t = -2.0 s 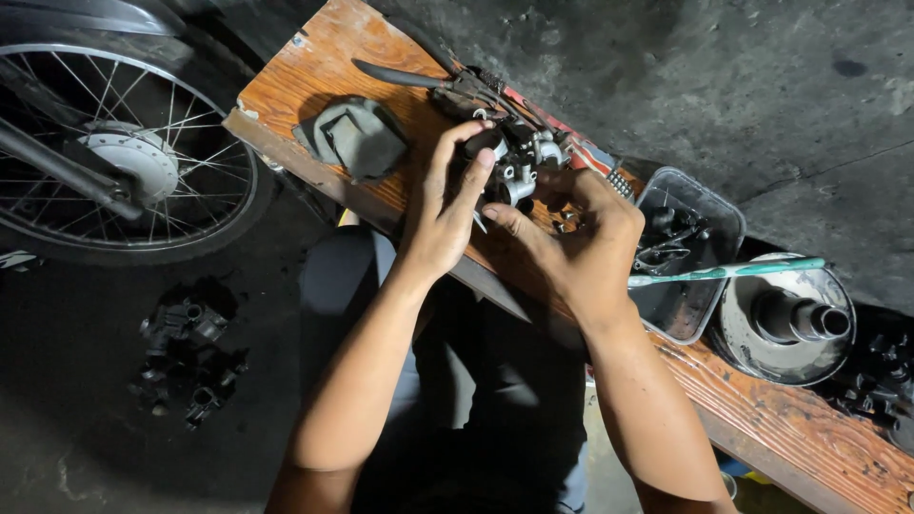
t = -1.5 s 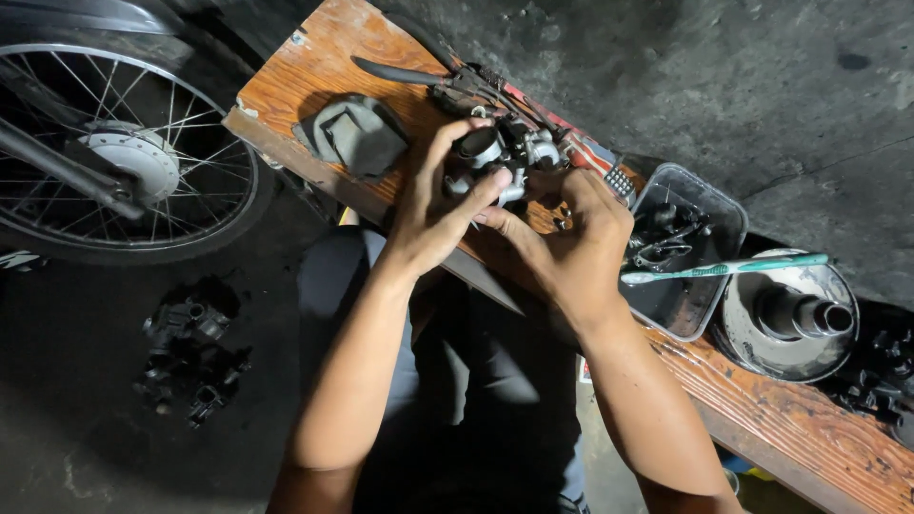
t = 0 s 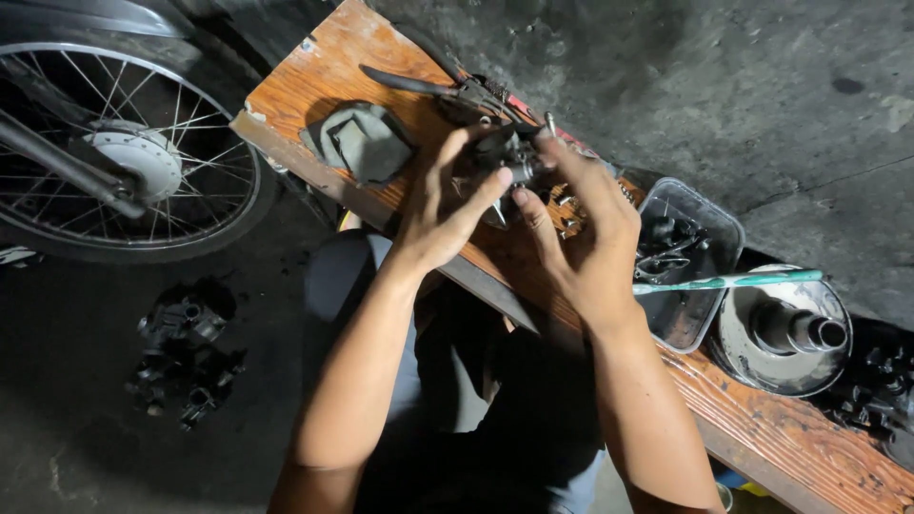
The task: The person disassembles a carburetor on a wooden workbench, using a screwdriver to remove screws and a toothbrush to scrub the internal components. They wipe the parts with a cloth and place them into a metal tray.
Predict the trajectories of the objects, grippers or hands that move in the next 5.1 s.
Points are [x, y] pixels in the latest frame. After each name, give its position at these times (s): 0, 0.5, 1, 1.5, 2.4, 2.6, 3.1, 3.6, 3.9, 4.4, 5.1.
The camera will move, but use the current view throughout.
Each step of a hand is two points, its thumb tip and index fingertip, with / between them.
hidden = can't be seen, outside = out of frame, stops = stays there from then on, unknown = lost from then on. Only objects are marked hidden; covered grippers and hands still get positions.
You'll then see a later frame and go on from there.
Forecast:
silver metal carburetor body: [507, 164] [515, 158] [508, 175] [499, 181] [504, 195] [503, 199] [501, 202] [500, 190] [510, 180] [507, 180] [500, 188]
left hand: [525, 176]/[511, 130] [514, 191]/[497, 120] [486, 165]/[493, 135] [494, 175]/[497, 145] [486, 188]/[504, 138] [492, 193]/[509, 128] [477, 194]/[492, 119] [517, 213]/[499, 136] [501, 192]/[481, 126] [504, 200]/[489, 131] [503, 213]/[490, 141]
right hand: [516, 187]/[538, 134] [532, 182]/[568, 165] [535, 192]/[567, 173] [520, 193]/[540, 190] [534, 212]/[526, 174] [537, 214]/[523, 180] [539, 226]/[519, 180] [546, 224]/[534, 166] [680, 201]/[676, 171] [588, 233]/[568, 213] [542, 179]/[542, 152]

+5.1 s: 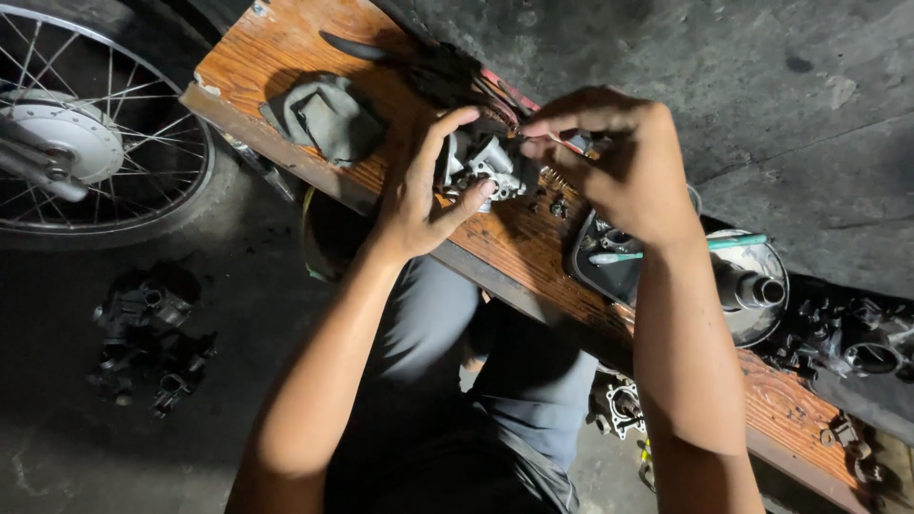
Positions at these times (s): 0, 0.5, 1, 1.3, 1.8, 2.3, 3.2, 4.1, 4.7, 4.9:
silver metal carburetor body: [486, 164] [488, 167] [497, 169] [495, 172] [500, 170] [508, 168] [496, 160] stops
stars-and-stripes handled screwdriver: [581, 148] [581, 148] [581, 148] [581, 148] [581, 148] [581, 148] [581, 148] [581, 148] [585, 147] [605, 148]
left hand: [489, 190]/[474, 115] [494, 195]/[486, 125] [501, 196]/[488, 129] [499, 198]/[489, 130] [500, 200]/[491, 130] [512, 202]/[497, 137] [509, 205]/[488, 135] [516, 206]/[483, 146] [513, 207]/[477, 151] [511, 201]/[476, 152]
right hand: [529, 155]/[529, 127] [520, 146]/[512, 128] [520, 147]/[512, 128] [522, 149]/[517, 135] [568, 142]/[546, 107] [558, 220]/[555, 218] [521, 171]/[525, 165] [596, 170]/[600, 155] [565, 180]/[600, 157] [561, 172]/[600, 153]

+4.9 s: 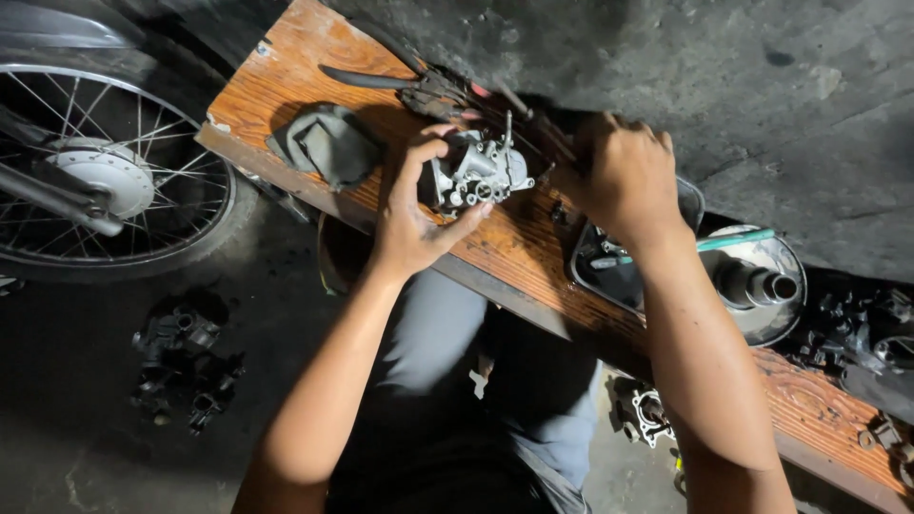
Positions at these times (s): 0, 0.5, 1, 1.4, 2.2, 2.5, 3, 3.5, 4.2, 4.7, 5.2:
stars-and-stripes handled screwdriver: [564, 146] [677, 121] [689, 173] [687, 175] [669, 171] [660, 165] [671, 168] [667, 180] [676, 176] [685, 182] [688, 185]
left hand: [495, 204]/[456, 158] [489, 206]/[453, 153] [493, 211]/[469, 155] [496, 213]/[473, 155] [498, 213]/[484, 158] [495, 208]/[494, 153] [495, 213]/[501, 156] [495, 216]/[490, 158] [500, 207]/[489, 153] [505, 200]/[496, 149] [500, 198]/[501, 150]
right hand: [550, 173]/[589, 151] [715, 133]/[723, 102] [681, 203]/[689, 167] [664, 205]/[669, 169] [651, 210]/[680, 175] [658, 206]/[687, 167] [660, 199]/[677, 182] [685, 199]/[682, 203] [685, 203]/[683, 206] [677, 202]/[684, 179] [682, 186]/[671, 198]

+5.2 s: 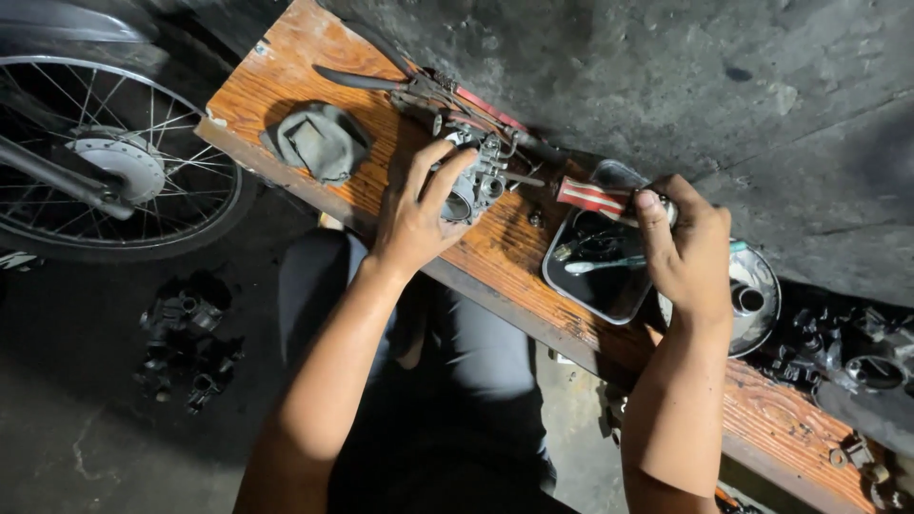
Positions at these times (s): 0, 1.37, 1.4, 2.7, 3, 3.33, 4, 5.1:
right hand: [647, 197]/[639, 209] [656, 195]/[638, 214] [661, 192]/[639, 219] [661, 183]/[640, 211] [659, 189]/[636, 214] [659, 193]/[638, 193] [650, 204]/[639, 190] [660, 204]/[646, 200]

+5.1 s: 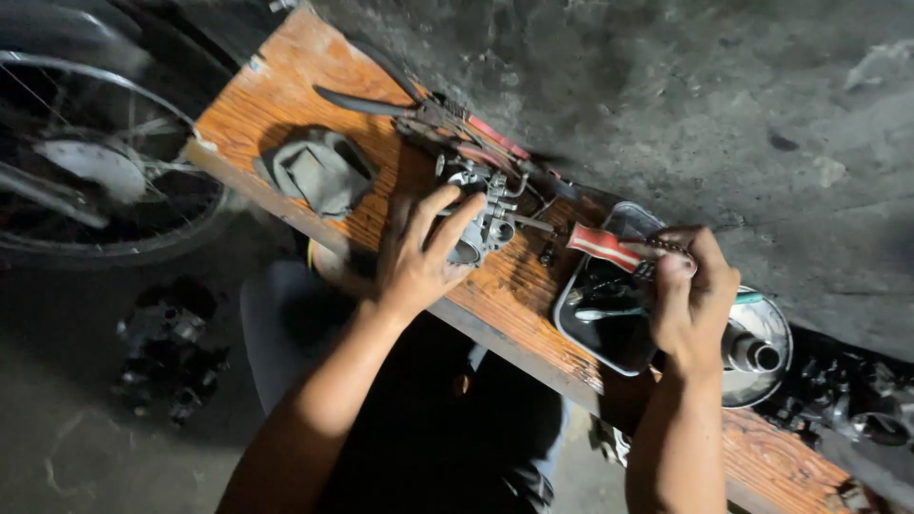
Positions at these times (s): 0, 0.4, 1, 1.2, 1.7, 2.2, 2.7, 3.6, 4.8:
silver metal carburetor body: [477, 214] [476, 205] [471, 209] [472, 209] [471, 209] [470, 209] [465, 209] [462, 207] [457, 208]
stars-and-stripes handled screwdriver: [600, 244] [598, 241] [588, 230] [584, 234] [587, 229] [583, 229] [579, 233] [585, 235] [590, 227]
green and white toothbrush: [656, 308] [656, 308] [656, 308] [656, 308] [656, 308] [656, 308] [636, 293] [631, 299] [631, 299]
left hand: [475, 245]/[486, 204] [462, 255]/[475, 202] [475, 240]/[475, 196] [479, 242]/[475, 194] [476, 247]/[475, 195] [476, 241]/[473, 197] [474, 242]/[469, 193] [491, 235]/[452, 171] [472, 253]/[481, 149]
right hand: [670, 257]/[655, 247] [658, 256]/[659, 240] [631, 257]/[644, 226] [653, 242]/[633, 247] [658, 237]/[637, 241] [627, 253]/[636, 224] [613, 249]/[615, 235] [633, 251]/[638, 232] [641, 242]/[649, 216]

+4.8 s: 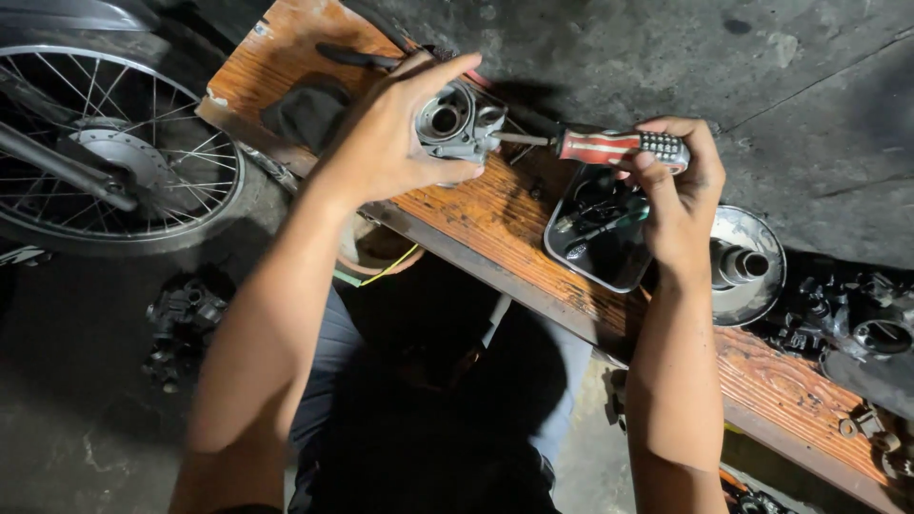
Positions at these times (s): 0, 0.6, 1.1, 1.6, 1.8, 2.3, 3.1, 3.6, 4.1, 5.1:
silver metal carburetor body: [456, 124] [448, 144] [455, 149] [457, 152] [459, 155] [458, 158] [459, 160] [469, 156] stops
stars-and-stripes handled screwdriver: [590, 147] [572, 154] [576, 154] [572, 154] [573, 163] [573, 163] [567, 161] [568, 173] stops
left hand: [471, 172]/[477, 58] [459, 180]/[466, 78] [462, 184]/[482, 82] [461, 187]/[472, 132] [467, 184]/[474, 135] [468, 185]/[470, 138] [474, 173]/[470, 140] [487, 170]/[480, 146] [491, 163]/[476, 153] [493, 163]/[480, 149]
right hand: [641, 158]/[648, 130] [610, 175]/[619, 144] [631, 176]/[639, 138] [633, 168]/[637, 143] [641, 153]/[633, 178] [639, 183]/[637, 147] [628, 158]/[625, 160] [629, 175]/[617, 165] [635, 165]/[627, 184] [635, 173]/[622, 182]

